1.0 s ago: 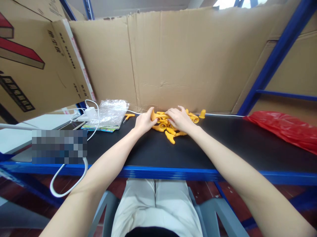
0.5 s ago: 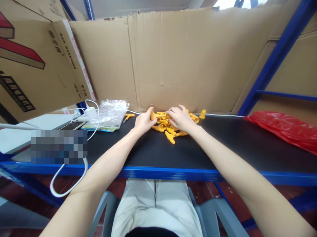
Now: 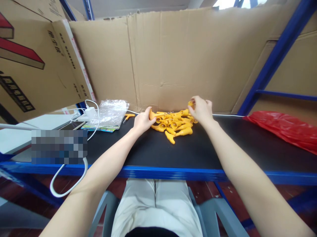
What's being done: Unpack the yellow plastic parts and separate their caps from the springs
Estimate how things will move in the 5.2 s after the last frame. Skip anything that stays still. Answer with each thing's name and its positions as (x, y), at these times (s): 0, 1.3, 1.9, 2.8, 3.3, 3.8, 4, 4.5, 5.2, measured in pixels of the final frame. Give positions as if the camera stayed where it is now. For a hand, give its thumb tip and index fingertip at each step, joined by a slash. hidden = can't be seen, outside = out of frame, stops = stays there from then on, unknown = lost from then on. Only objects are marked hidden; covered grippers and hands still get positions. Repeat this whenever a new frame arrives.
yellow T-handled corkscrew: (154, 115) (155, 115) (153, 114) (152, 111) (132, 106) (133, 110) (134, 111) (133, 116) hidden
yellow plastic cap: (191, 105) (211, 116) (209, 114) stops
left hand: (155, 118)/(151, 107) (155, 118)/(150, 108) (153, 117)/(149, 107) (151, 114)/(148, 107) (132, 113)/(136, 109) unknown
right hand: (191, 107)/(190, 101) (210, 122)/(213, 114) (209, 120)/(213, 113) (207, 120)/(209, 111) (207, 121)/(209, 113) (207, 121)/(209, 114) (207, 121)/(209, 114) (207, 121)/(208, 114) (188, 116)/(192, 118)

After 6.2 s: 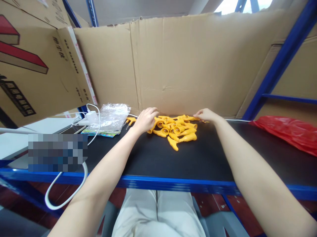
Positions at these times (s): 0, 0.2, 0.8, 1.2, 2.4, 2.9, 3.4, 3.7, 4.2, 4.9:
yellow T-handled corkscrew: (192, 118) (195, 113) (159, 110) (157, 115) (156, 117) (148, 114) (142, 114) (136, 113) (134, 116) (133, 119)
yellow plastic cap: (182, 119) (186, 118) (172, 109) (170, 117) (167, 119) (204, 109) (219, 121) (216, 120) stops
left hand: (152, 118)/(160, 115) (152, 118)/(159, 115) (157, 116)/(158, 109) (154, 117)/(157, 117) (153, 120)/(156, 116) (145, 116)/(147, 114) (138, 116)/(140, 112) (136, 119)/(138, 115) (133, 122)/(136, 117) (133, 127)/(134, 122)
right hand: (193, 116)/(196, 118) (194, 110)/(197, 111) (169, 112)/(172, 108) (166, 119)/(164, 115) (166, 119)/(165, 118) (201, 109)/(205, 104) (216, 124)/(221, 120) (217, 125)/(220, 121) (216, 125)/(214, 125) (216, 125)/(214, 125)

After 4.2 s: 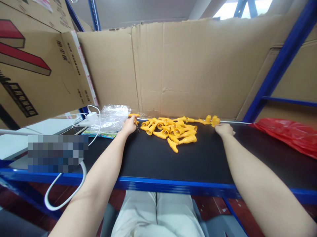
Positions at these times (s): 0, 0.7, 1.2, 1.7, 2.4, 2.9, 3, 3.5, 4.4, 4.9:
yellow T-handled corkscrew: (202, 121) (202, 121) (202, 121) (202, 121) (199, 121) (198, 125) (198, 125) (201, 111) (165, 114) (158, 121)
yellow plastic cap: (190, 120) (190, 120) (190, 120) (190, 120) (190, 120) (191, 120) (192, 120) (196, 104) (175, 109) (168, 122)
left hand: (133, 124)/(137, 119) (134, 128)/(135, 124) (133, 130)/(136, 125) (135, 127)/(136, 124) (135, 125)/(137, 124) (135, 125)/(137, 123) (136, 124)/(137, 122) (144, 118)/(147, 116) (160, 119)/(164, 114) (158, 124)/(158, 121)
right hand: (216, 127)/(214, 127) (216, 127)/(214, 127) (209, 126)/(207, 124) (199, 125)/(200, 122) (200, 126)/(200, 123) (198, 125)/(197, 121) (198, 126)/(197, 122) (198, 113)/(198, 111) (164, 113)/(166, 111) (168, 124)/(166, 120)

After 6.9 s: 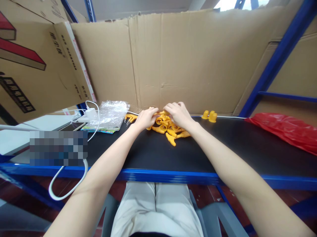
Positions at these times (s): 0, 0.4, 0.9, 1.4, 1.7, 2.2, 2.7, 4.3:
yellow T-handled corkscrew: (158, 114) (158, 115) (157, 115) (147, 113) (136, 108) (132, 113) (131, 116) hidden
yellow plastic cap: (167, 113) (166, 115) (166, 116) (171, 111) (171, 111) (171, 111) (171, 112) (200, 115)
left hand: (158, 115)/(158, 114) (157, 117)/(157, 116) (157, 118)/(156, 115) (150, 115)/(149, 114) (136, 111)/(137, 108) (132, 118)/(136, 115) (139, 123)/(139, 120) (136, 122)/(139, 120)
right hand: (169, 113)/(164, 112) (166, 117)/(165, 116) (166, 118)/(164, 116) (173, 113)/(171, 110) stops

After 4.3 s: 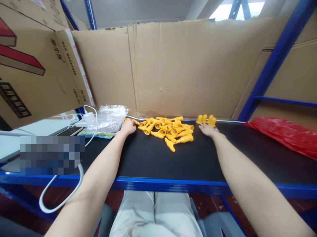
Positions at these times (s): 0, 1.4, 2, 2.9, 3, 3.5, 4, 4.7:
yellow T-handled corkscrew: (177, 126) (176, 127) (173, 105) (159, 120) (159, 120) (156, 115) (156, 117) (156, 119)
yellow plastic cap: (190, 127) (189, 128) (184, 112) (166, 120) (166, 120) (167, 116) (167, 118) (167, 120)
left hand: (134, 126)/(137, 125) (138, 120)/(143, 119) (152, 115)/(156, 104) (159, 122)/(159, 121) (160, 122)/(159, 122) (153, 118)/(154, 110) (153, 119)/(154, 111) (153, 121)/(155, 113)

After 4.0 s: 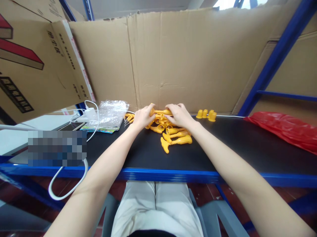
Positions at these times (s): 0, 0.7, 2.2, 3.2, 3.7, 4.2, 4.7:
yellow T-handled corkscrew: (157, 112) (157, 114) (149, 109) (132, 112) (134, 115) (132, 115) hidden
yellow plastic cap: (168, 113) (168, 114) (204, 120) hidden hidden hidden hidden
left hand: (154, 114)/(155, 106) (154, 116)/(155, 108) (146, 112)/(145, 109) (132, 118)/(134, 111) (133, 118)/(135, 116) (134, 123)/(135, 117) (139, 114)/(141, 112)
right hand: (166, 115)/(165, 109) (168, 117)/(166, 114) (204, 120)/(206, 117) (202, 123)/(201, 121) unknown

